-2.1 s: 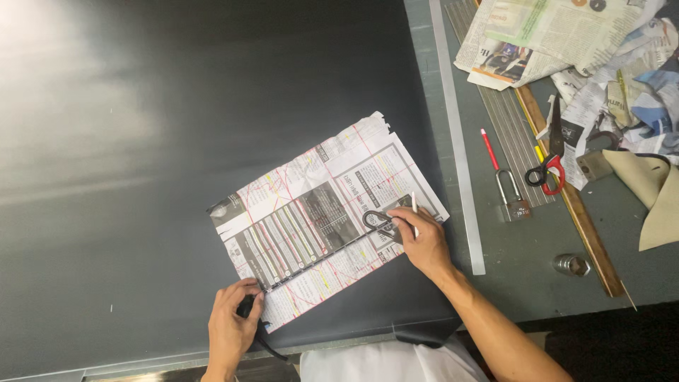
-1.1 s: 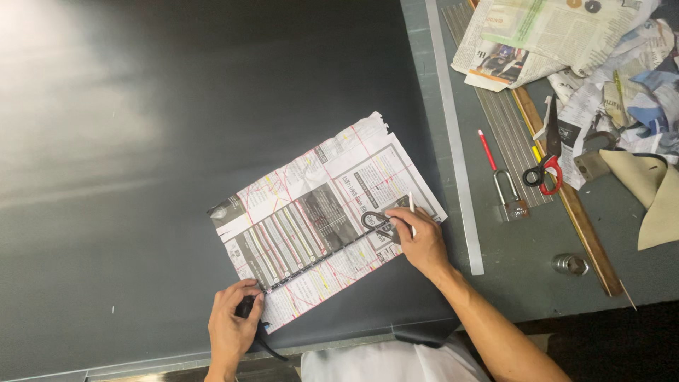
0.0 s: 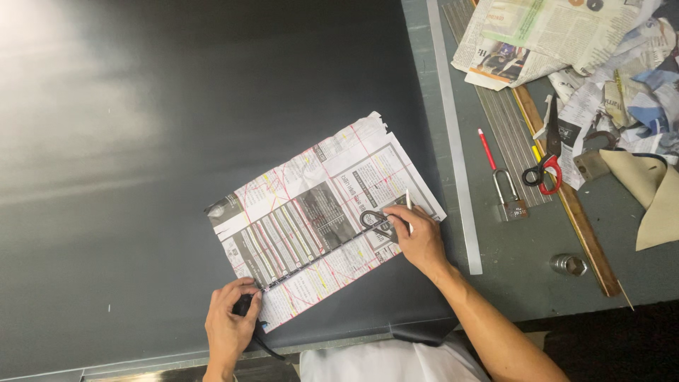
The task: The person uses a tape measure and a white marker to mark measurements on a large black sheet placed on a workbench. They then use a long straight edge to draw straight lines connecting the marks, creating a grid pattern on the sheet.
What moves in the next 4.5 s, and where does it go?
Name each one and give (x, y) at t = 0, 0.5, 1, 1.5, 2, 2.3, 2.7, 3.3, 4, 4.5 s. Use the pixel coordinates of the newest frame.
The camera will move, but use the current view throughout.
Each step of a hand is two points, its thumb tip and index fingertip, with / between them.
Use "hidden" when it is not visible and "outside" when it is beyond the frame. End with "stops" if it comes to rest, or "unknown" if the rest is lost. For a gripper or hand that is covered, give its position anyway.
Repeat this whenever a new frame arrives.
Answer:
small black tape measure: (243, 305) (243, 305) (243, 304) (244, 303) (241, 302) (231, 294) (216, 287) (215, 297) (216, 277) (229, 259)
white marker: (408, 208) (407, 208) (407, 208) (406, 206) (406, 206) (409, 200) (408, 208) (335, 215) (342, 243) (343, 242)
left hand: (259, 297)/(256, 294) (259, 298)/(256, 294) (259, 297)/(256, 294) (259, 296)/(256, 293) (259, 295)/(255, 291) (247, 285)/(243, 283) (229, 278)/(223, 276) (232, 287)/(229, 281) (224, 267)/(220, 267) (240, 255)/(235, 254)
right hand: (392, 219)/(387, 209) (391, 218)/(386, 208) (390, 218)/(384, 209) (390, 217)/(385, 208) (391, 215)/(384, 202) (390, 207)/(387, 194) (388, 218)/(380, 204) (321, 234)/(315, 225) (331, 261)/(320, 238) (331, 261)/(321, 240)

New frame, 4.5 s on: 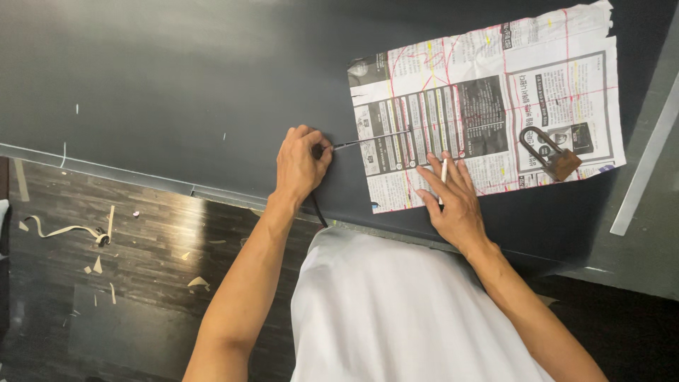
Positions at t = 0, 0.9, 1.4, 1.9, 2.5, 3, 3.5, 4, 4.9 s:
white marker: (443, 178) (446, 178) (469, 177) (459, 177) stops
right hand: (421, 192)/(420, 167) (422, 194)/(421, 169) (442, 184)/(444, 160) (437, 185)/(434, 163) stops

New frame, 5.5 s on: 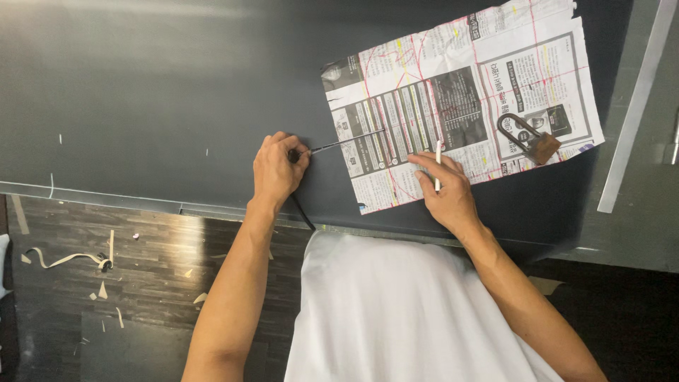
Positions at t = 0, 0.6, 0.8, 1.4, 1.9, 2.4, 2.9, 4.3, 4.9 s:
small black tape measure: (294, 155) (294, 155) (295, 156) (291, 156) (290, 155) (330, 165) (310, 173) (309, 122) (312, 123)
white marker: (438, 166) (437, 166) (437, 166) (521, 150) (488, 166) (473, 167) (476, 165) (511, 196) (495, 182)
newspaper pattern with red lines: (460, 102) (460, 102) (460, 102) (460, 102) (460, 102) (457, 96) (479, 95) stops
left hand: (308, 156)/(303, 154) (307, 155)/(303, 154) (307, 155)/(303, 154) (304, 155)/(300, 154) (302, 154)/(298, 152) (340, 162)/(336, 158) (318, 170)/(318, 165) (318, 121)/(314, 120) (322, 123)/(319, 121)
right hand: (418, 176)/(411, 157) (417, 175)/(410, 158) (417, 175)/(410, 158) (491, 147)/(494, 132) (455, 179)/(466, 147) (439, 179)/(454, 146) (445, 173)/(456, 141) (505, 175)/(494, 157) (486, 177)/(488, 161)

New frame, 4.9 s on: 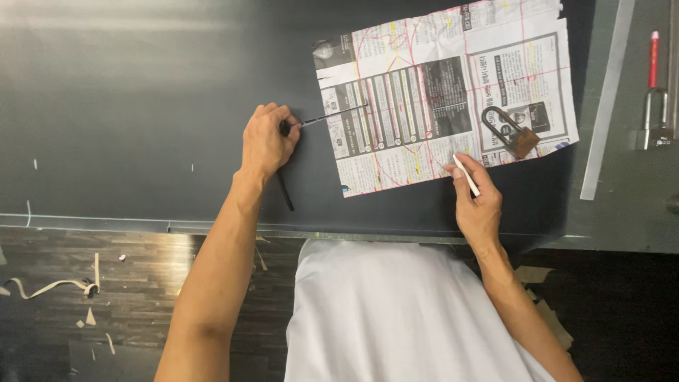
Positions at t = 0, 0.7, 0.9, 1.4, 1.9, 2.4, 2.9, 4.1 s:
white marker: (467, 175) (462, 174) (462, 173) (457, 169) (401, 123) (389, 118) (390, 117) (401, 103)
right hand: (457, 171)/(459, 155) (454, 170)/(453, 155) (454, 170)/(451, 154) (447, 164)/(446, 149) (395, 128)/(388, 116) (381, 121)/(375, 111) (382, 119)/(374, 110) (392, 105)/(383, 91)

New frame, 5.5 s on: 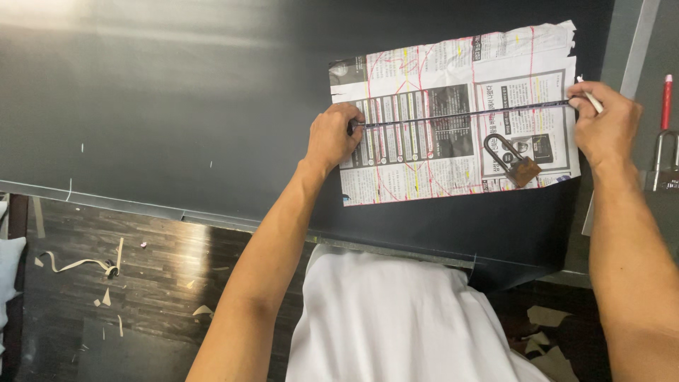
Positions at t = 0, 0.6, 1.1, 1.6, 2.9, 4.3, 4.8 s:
small black tape measure: (352, 126) (354, 127) (353, 126) (358, 128) (339, 125) (324, 126) (319, 126)
white marker: (591, 97) (591, 100) (587, 101) (590, 99) (589, 98) (580, 108) (559, 119)
left hand: (359, 128)/(360, 121) (359, 130)/(362, 126) (357, 129)/(362, 125) (362, 130)/(367, 125) (349, 128)/(353, 121) (331, 130)/(334, 125) (329, 130)/(330, 124)
right hand: (579, 102)/(571, 94) (577, 109)/(571, 98) (578, 108)/(571, 96) (584, 109)/(574, 94) (571, 105)/(573, 86) (566, 108)/(569, 90) (550, 115)/(548, 109)

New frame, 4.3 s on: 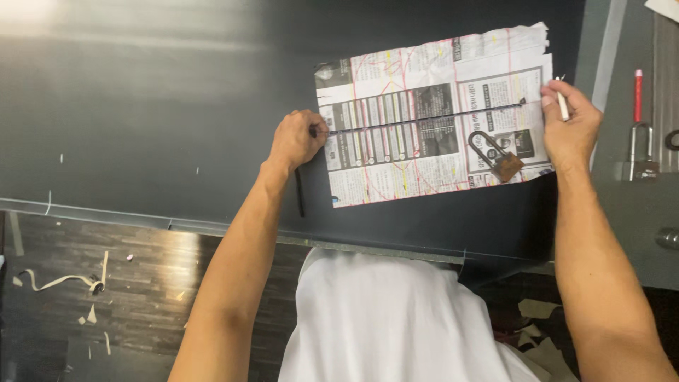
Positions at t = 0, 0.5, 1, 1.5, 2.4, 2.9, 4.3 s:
small black tape measure: (315, 131) (310, 131) (308, 130) (309, 133) (335, 131) (337, 135) (479, 115)
white marker: (562, 100) (543, 112) (539, 111) (541, 120) (557, 112) (560, 107) (562, 105)
left hand: (322, 134)/(325, 130) (320, 135)/(321, 129) (321, 134)/(321, 127) (322, 134)/(322, 129) (342, 137)/(344, 131) (346, 141)/(348, 135) (488, 114)/(479, 114)
right hand: (548, 100)/(551, 83) (534, 109)/(531, 103) (532, 112)/(530, 107) (532, 116)/(531, 112) (546, 104)/(546, 90) (539, 103)/(547, 90) (543, 101)/(551, 88)

